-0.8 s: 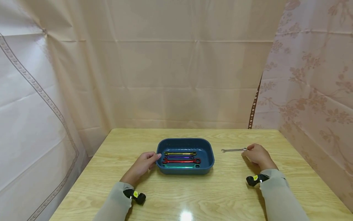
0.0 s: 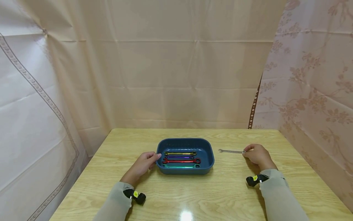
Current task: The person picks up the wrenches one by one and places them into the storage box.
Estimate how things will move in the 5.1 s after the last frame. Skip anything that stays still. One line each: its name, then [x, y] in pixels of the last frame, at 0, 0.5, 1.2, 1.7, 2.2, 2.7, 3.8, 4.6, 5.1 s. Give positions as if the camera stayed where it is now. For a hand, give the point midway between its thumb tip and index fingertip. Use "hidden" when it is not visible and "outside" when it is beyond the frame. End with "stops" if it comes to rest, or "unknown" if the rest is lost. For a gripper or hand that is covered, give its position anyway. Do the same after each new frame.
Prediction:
small silver wrench: [232, 152] [233, 152] [233, 152] [233, 152] [232, 148] [232, 147] [229, 141] [222, 138] [214, 139]
right hand: [245, 153] [246, 156] [247, 157] [246, 156] [244, 154] [245, 151] [240, 143] [235, 137] [227, 137]

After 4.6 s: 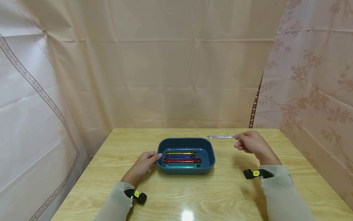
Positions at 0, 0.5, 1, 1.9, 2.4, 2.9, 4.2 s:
small silver wrench: [223, 138] [215, 139] [210, 140] [205, 143] [204, 144] [202, 145] [195, 146]
right hand: [235, 137] [227, 137] [222, 138] [215, 139] [213, 140] [211, 142] [206, 142]

